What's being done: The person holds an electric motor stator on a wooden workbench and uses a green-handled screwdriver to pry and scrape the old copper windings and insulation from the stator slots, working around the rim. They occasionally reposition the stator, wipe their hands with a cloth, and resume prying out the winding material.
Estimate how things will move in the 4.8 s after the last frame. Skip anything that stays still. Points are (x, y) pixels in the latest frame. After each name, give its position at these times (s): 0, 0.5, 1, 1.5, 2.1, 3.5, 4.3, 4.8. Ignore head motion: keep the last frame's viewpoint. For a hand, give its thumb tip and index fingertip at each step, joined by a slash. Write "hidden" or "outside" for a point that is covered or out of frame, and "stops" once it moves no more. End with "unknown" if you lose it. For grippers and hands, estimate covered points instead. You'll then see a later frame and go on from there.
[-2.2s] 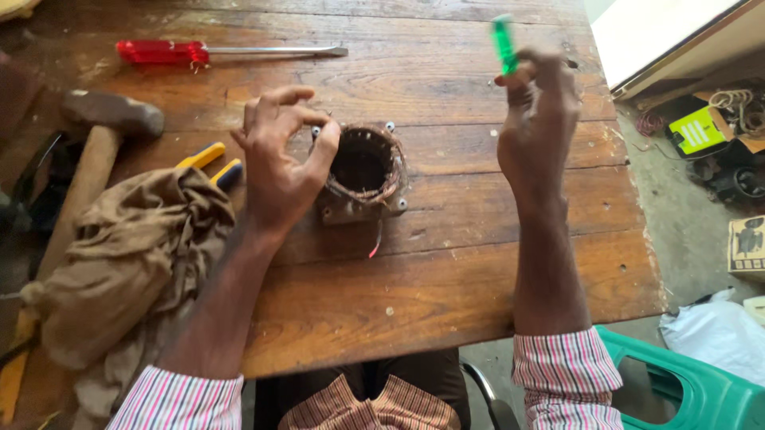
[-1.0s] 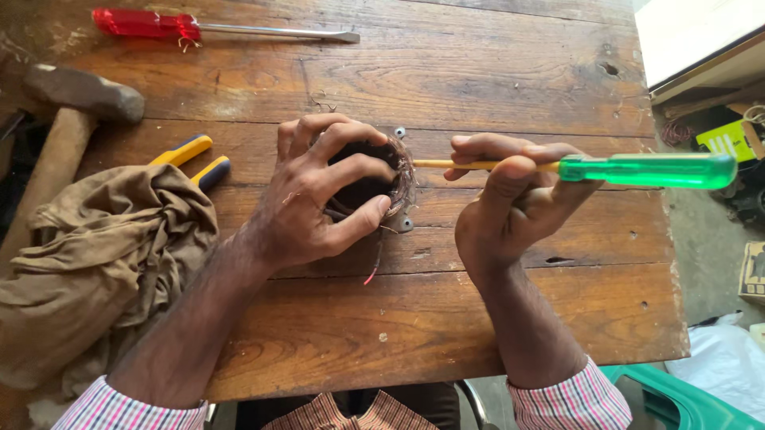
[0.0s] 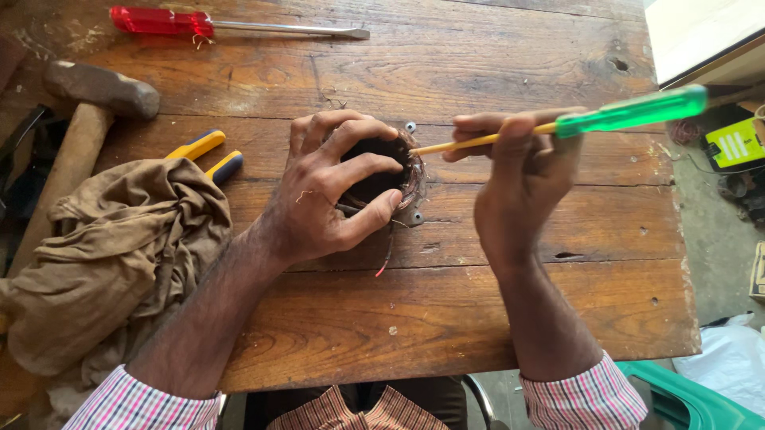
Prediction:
green-handled screwdriver: (556, 127) (593, 193) (555, 203) (499, 232) (526, 215) (562, 159) (575, 143) (563, 140)
right hand: (538, 130)/(529, 121) (550, 160)/(552, 157) (519, 182)/(520, 173) (466, 206)/(478, 197) (485, 137)/(463, 151) (464, 145)/(472, 142) (448, 146)/(455, 143) (463, 142)/(459, 146)

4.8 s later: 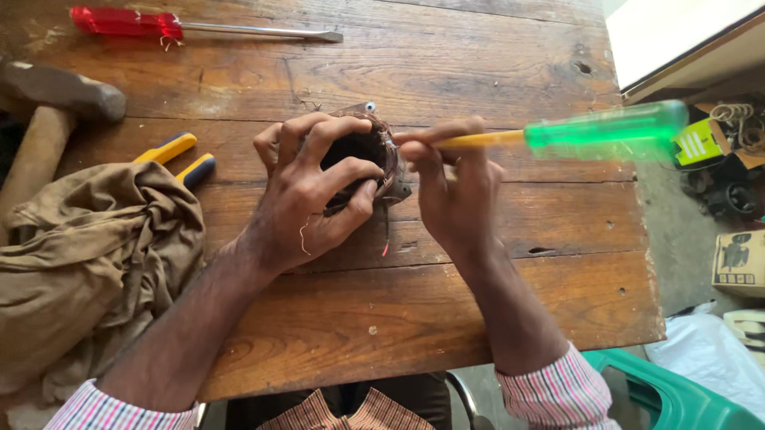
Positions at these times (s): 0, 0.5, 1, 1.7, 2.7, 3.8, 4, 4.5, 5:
green-handled screwdriver: (528, 137) (601, 120) (594, 121) (528, 130) (474, 82) (569, 104) (505, 95) (594, 126) (560, 162)
left hand: (370, 194)/(372, 176) (372, 192)/(362, 184) (374, 196)/(368, 187) (365, 188)/(358, 181) (367, 192)/(358, 184) (365, 193)/(359, 186) (368, 193)/(361, 189) (374, 220)/(383, 187) (387, 242)/(400, 207)
right hand: (434, 141)/(430, 144) (473, 140)/(477, 137) (491, 137)/(473, 142) (429, 163)/(419, 165) (423, 131)/(413, 157) (492, 134)/(466, 140) (465, 119)/(458, 126) (528, 120)/(512, 95) (523, 122)/(497, 110)

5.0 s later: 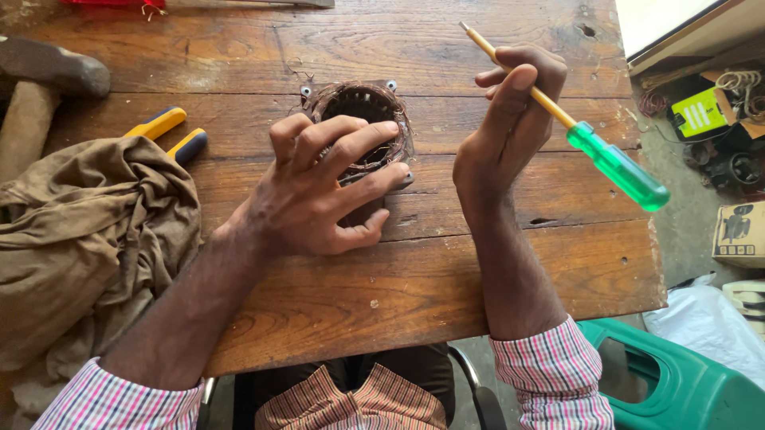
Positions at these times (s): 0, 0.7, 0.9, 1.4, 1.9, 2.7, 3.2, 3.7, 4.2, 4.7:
green-handled screwdriver: (565, 119) (555, 95) (558, 85) (555, 76) (553, 73) (552, 73) (550, 75) (551, 75) (579, 100) (586, 121)
left hand: (388, 212)/(400, 174) (394, 208)/(396, 188) (401, 205)/(411, 170) (313, 111)/(290, 80) (302, 86)/(295, 108) (303, 100)/(321, 73) (316, 103)/(320, 85) (311, 94)/(314, 77) (309, 90)/(310, 78) (267, 67)/(260, 63)
right hand: (527, 76)/(499, 67) (494, 71)/(468, 87) (502, 71)/(470, 82) (504, 65)/(468, 82) (505, 64)/(465, 81) (505, 64)/(466, 80) (504, 65)/(465, 81) (503, 66)/(466, 81) (503, 79)/(476, 83) (497, 92)/(480, 91)

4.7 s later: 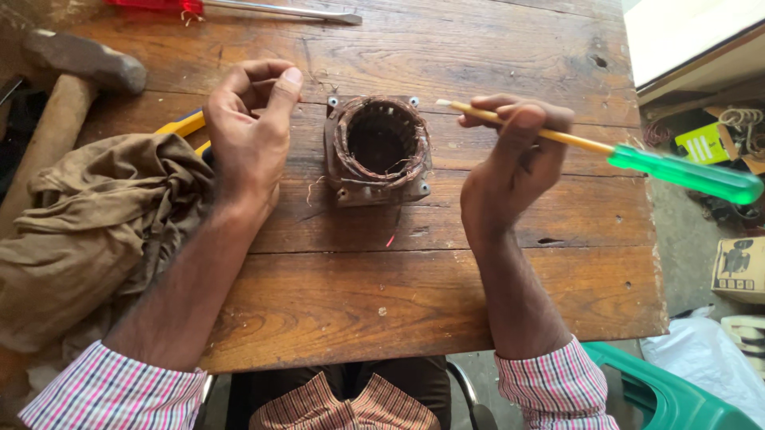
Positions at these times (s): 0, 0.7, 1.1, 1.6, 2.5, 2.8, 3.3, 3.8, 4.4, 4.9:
green-handled screwdriver: (600, 148) (567, 132) (599, 157) (612, 185) (586, 100) (596, 105) (582, 170) (539, 165) (496, 211) (538, 181)
left hand: (297, 77)/(290, 74) (359, 137)/(345, 85) (363, 145)/(353, 98) (363, 144)/(353, 94) (362, 145)/(352, 93) (361, 145)/(351, 91) (362, 145)/(352, 90) stops
right hand: (516, 115)/(499, 113) (484, 125)/(469, 122) (517, 127)/(495, 130) (518, 133)/(493, 129) (495, 113)/(468, 131) (502, 104)/(482, 127) (493, 126)/(472, 129) (458, 118)/(450, 129) (431, 139)/(433, 125) (455, 123)/(444, 113)

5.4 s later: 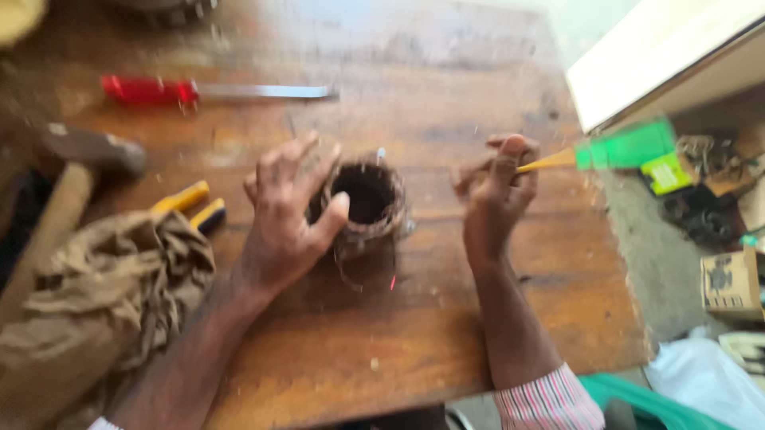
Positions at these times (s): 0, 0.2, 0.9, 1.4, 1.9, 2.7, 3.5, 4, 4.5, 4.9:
green-handled screwdriver: (574, 155) (506, 133) (448, 140) stops
brown cloth rag: (102, 308) (102, 308) (102, 308) (67, 297) outside outside (187, 402) outside outside outside
left hand: (343, 205)/(335, 152) (344, 205)/(340, 152) (348, 199)/(336, 153) (4, 266)/(21, 238) (254, 378)/(348, 358) outside (103, 412)/(228, 353) outside outside outside/(294, 414)
right hand: (503, 139)/(485, 139) (479, 146)/(488, 141) (490, 151)/(494, 141) (530, 399)/(523, 383) outside/(330, 369) unknown

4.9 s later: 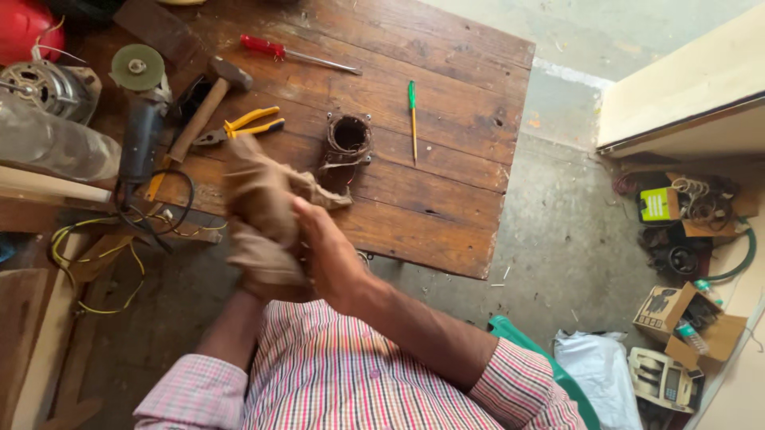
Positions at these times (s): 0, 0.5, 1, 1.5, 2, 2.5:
brown cloth rag: (265, 221) (292, 244) (289, 194) (183, 148) (202, 129) (202, 129)
left hand: (276, 208)/(285, 200) (322, 231)/(328, 217) (264, 225)/(245, 194) (169, 140)/(133, 114) (358, 145)/(352, 132) (338, 172)/(346, 165)
right hand: (308, 200)/(276, 203) (298, 198)/(308, 191) (304, 139)/(282, 152) (336, 192)/(341, 188) (405, 239)/(401, 239) (426, 256)/(424, 256)

